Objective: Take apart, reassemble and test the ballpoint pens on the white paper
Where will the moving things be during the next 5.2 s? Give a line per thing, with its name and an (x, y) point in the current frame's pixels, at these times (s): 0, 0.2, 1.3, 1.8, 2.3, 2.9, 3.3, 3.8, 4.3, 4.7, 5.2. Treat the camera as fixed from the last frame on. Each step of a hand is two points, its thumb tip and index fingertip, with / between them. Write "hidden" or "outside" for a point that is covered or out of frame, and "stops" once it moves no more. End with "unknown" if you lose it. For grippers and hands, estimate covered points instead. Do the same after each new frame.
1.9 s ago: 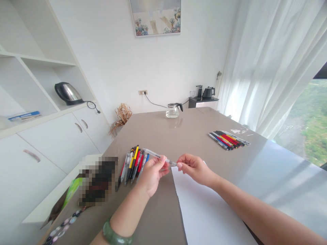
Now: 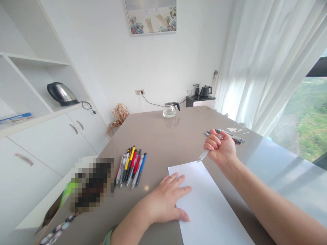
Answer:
clear grey ballpoint pen: (208, 149) (209, 149) (204, 149) (197, 150) (203, 152) (203, 153) (202, 154) (202, 153) (211, 141) (217, 139) (228, 141)
right hand: (219, 132)/(218, 134) (226, 130)/(216, 134) (210, 133)/(205, 130) (193, 153)/(196, 152) (197, 157)/(194, 160) (197, 158)/(195, 161) (197, 159)/(195, 162) (196, 158)/(198, 162) (207, 139)/(203, 137) (235, 129)/(224, 137) (251, 130)/(245, 143)

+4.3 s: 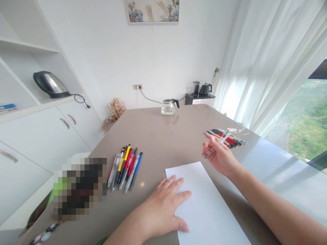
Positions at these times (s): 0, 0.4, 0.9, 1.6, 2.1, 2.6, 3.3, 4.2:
clear grey ballpoint pen: (217, 145) (225, 144) (239, 147) (240, 143) (214, 138) (215, 140) stops
right hand: (210, 142)/(206, 138) (243, 132)/(229, 140) (260, 133)/(252, 148) (253, 128)/(242, 131) (221, 141)/(221, 140) (228, 143)/(228, 141) (227, 144)/(227, 142) (200, 192)/(205, 189)

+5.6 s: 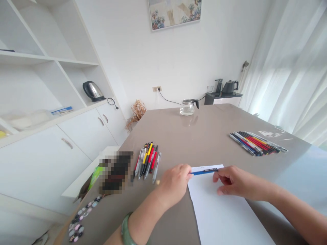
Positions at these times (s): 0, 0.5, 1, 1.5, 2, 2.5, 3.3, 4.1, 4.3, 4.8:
blue ballpoint pen with dark grip: (201, 172) (200, 167) (204, 166) (205, 166) (203, 164) (203, 164) (270, 155) (266, 158) (267, 157) (262, 157)
left hand: (189, 174)/(190, 176) (188, 171)/(189, 171) (188, 167)/(187, 174) (188, 166)/(184, 178) (185, 164)/(186, 165) (185, 165)/(186, 166) outside/(230, 211) unknown
right hand: (220, 190)/(219, 185) (219, 167)/(219, 175) (222, 164)/(222, 172) (223, 164)/(221, 171) (223, 162)/(223, 170) (222, 162)/(222, 170) (290, 138)/(285, 142) (281, 140)/(281, 143) (287, 138)/(280, 143) (281, 139)/(276, 145)

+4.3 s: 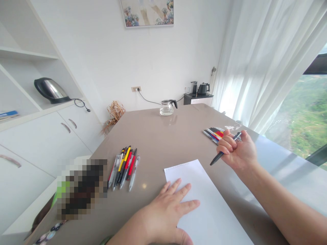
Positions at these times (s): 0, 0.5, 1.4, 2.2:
blue ballpoint pen with dark grip: (226, 149) (223, 150) (187, 159) (175, 165)
right hand: (239, 132)/(234, 136) (235, 133)/(232, 138) (202, 146)/(196, 150) (190, 165)/(186, 170)

